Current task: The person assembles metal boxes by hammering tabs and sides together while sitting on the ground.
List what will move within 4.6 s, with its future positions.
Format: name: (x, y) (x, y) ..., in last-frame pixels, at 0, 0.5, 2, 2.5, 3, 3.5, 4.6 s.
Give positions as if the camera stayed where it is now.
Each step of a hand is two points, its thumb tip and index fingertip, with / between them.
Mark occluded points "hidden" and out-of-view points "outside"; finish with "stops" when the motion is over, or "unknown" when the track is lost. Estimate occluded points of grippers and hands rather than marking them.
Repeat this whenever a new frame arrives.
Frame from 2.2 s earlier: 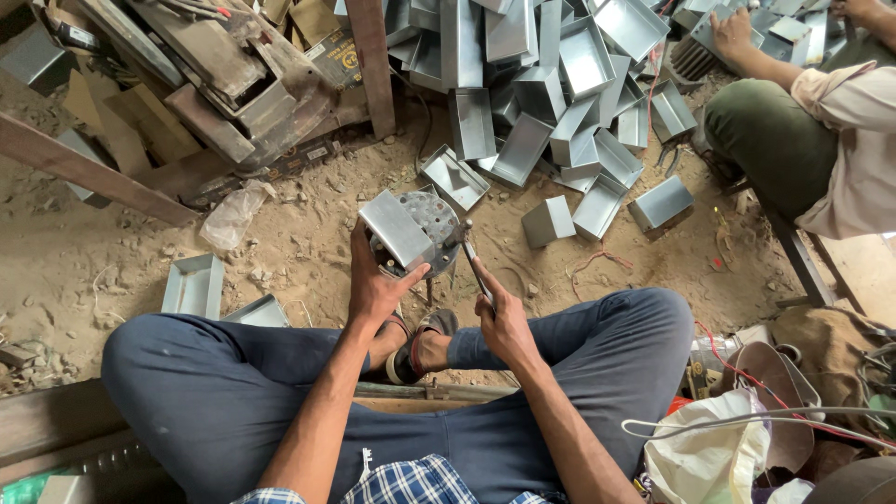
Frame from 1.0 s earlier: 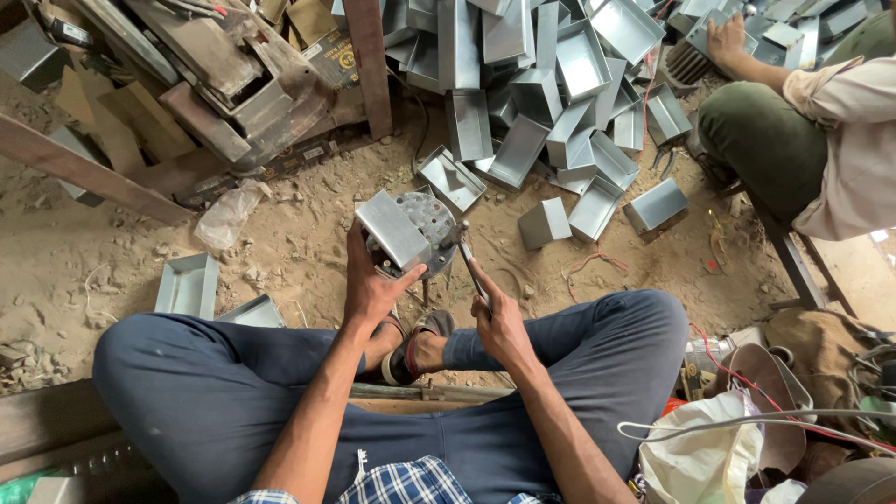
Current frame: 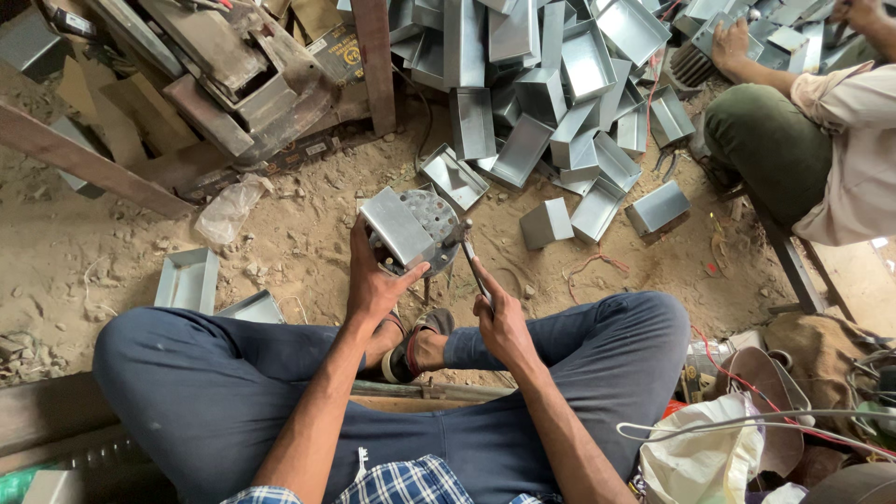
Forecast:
galvanized sheet-metal box: (395, 228) (393, 229) (396, 230) (390, 230) (393, 227) (411, 236) (385, 238)
left hand: (430, 268)/(363, 211) (429, 269)/(364, 210) (429, 270)/(364, 214) (425, 264)/(356, 207) (418, 258)/(387, 210) (434, 268)/(385, 182) (336, 248)/(326, 242)
right hand: (482, 299)/(478, 256) (482, 300)/(477, 257) (481, 302)/(475, 260) (477, 298)/(476, 256) (478, 300)/(473, 254) (482, 304)/(475, 259) (482, 274)/(489, 264)

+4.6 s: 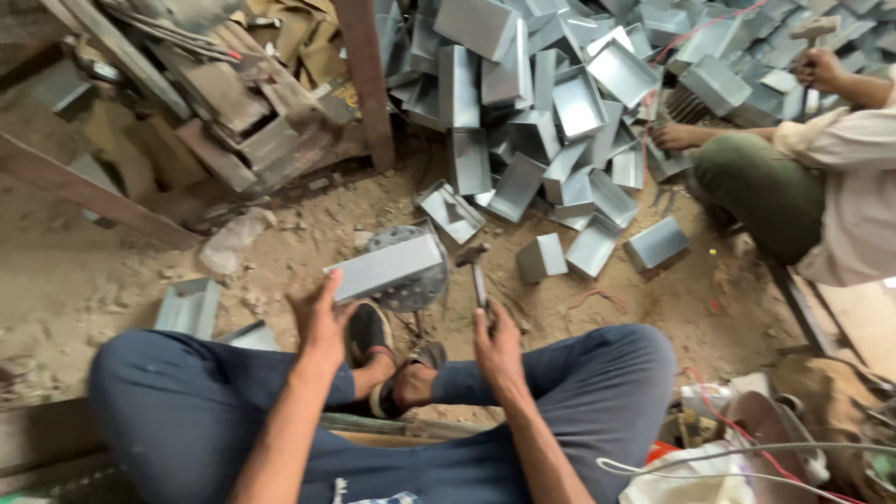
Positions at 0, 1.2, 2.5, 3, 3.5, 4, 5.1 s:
galvanized sheet-metal box: (385, 267) (397, 258) (428, 241) (426, 241) (424, 305) (429, 320) (420, 240)
hammer: (479, 283) (470, 292) (420, 255) (515, 239) (522, 246) (487, 253) (453, 290)
left hand: (336, 276)/(330, 269) (431, 270)/(415, 241) (433, 272)/(414, 240) (432, 272)/(416, 241) (403, 303)/(405, 255) (382, 303)/(421, 268) (393, 236)/(391, 221)
right hand: (479, 307)/(487, 296) (473, 321)/(484, 307) (434, 301)/(443, 299) (508, 291)/(507, 301) (490, 303)/(507, 299) (457, 321)/(458, 297) (471, 318)/(481, 318)

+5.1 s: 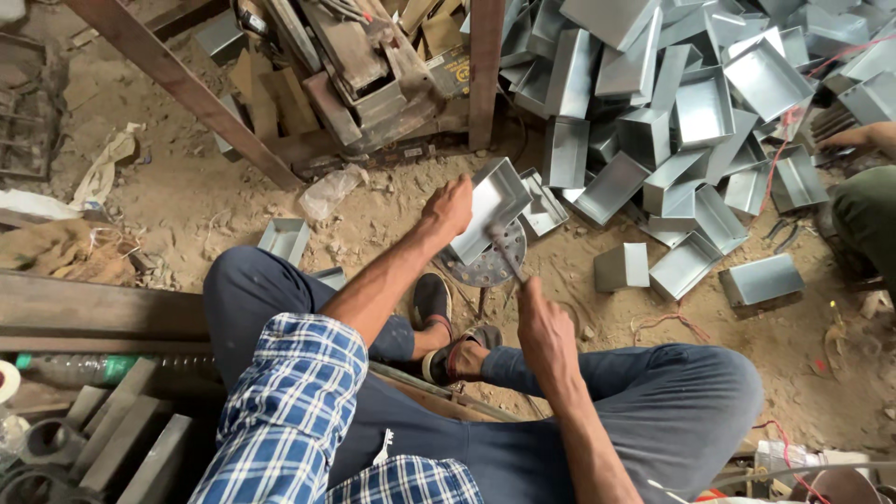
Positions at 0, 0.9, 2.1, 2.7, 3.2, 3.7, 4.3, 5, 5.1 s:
galvanized sheet-metal box: (486, 210) (484, 216) (471, 211) (482, 214) (483, 217) (482, 218) (473, 225) (466, 235) (468, 234)
hammer: (510, 260) (562, 242) (544, 232) (561, 239) (637, 233) (523, 207) (573, 253) (537, 252) (553, 246)
left hand: (459, 201)/(461, 186) (466, 208)/(460, 197) (482, 256)/(452, 185) (486, 261)/(459, 185) (485, 263)/(460, 187) (488, 263)/(459, 186) (499, 277)/(486, 208) (498, 254)/(478, 217) (500, 252)/(481, 217)
right hand: (523, 291)/(532, 294) (527, 282)/(531, 286) (555, 282)/(547, 293) (553, 301)/(547, 307) (581, 283)/(568, 302) (534, 249)/(531, 269) (565, 296)/(554, 307) (541, 292)/(549, 293) (547, 290)/(551, 297)

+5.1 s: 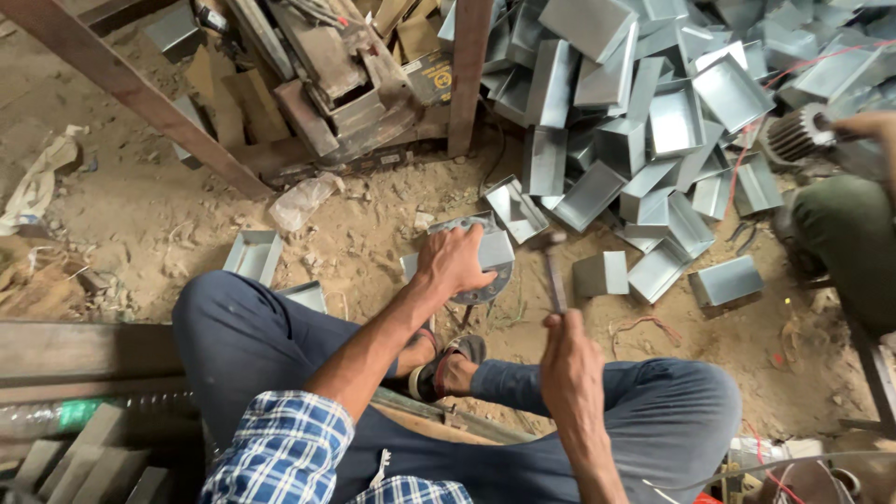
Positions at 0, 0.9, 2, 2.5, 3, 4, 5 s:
galvanized sheet-metal box: (459, 258) (461, 255) (464, 252) (452, 265) (449, 255) (477, 262) (466, 238)
hammer: (553, 274) (535, 268) (532, 245) (559, 290) (526, 293) (564, 263) (566, 292)
left hand: (493, 275)/(472, 240) (497, 274)/(471, 249) (498, 279)/(475, 237) (462, 268)/(467, 272) (466, 277)/(454, 287) (471, 293)/(466, 258) (475, 231)/(472, 214)
right hand: (550, 320)/(553, 326) (536, 312)/(543, 318) (533, 278)/(537, 286) (559, 320)/(544, 333) (538, 325)/(547, 330) (554, 310)/(560, 303) (563, 329)/(551, 341)

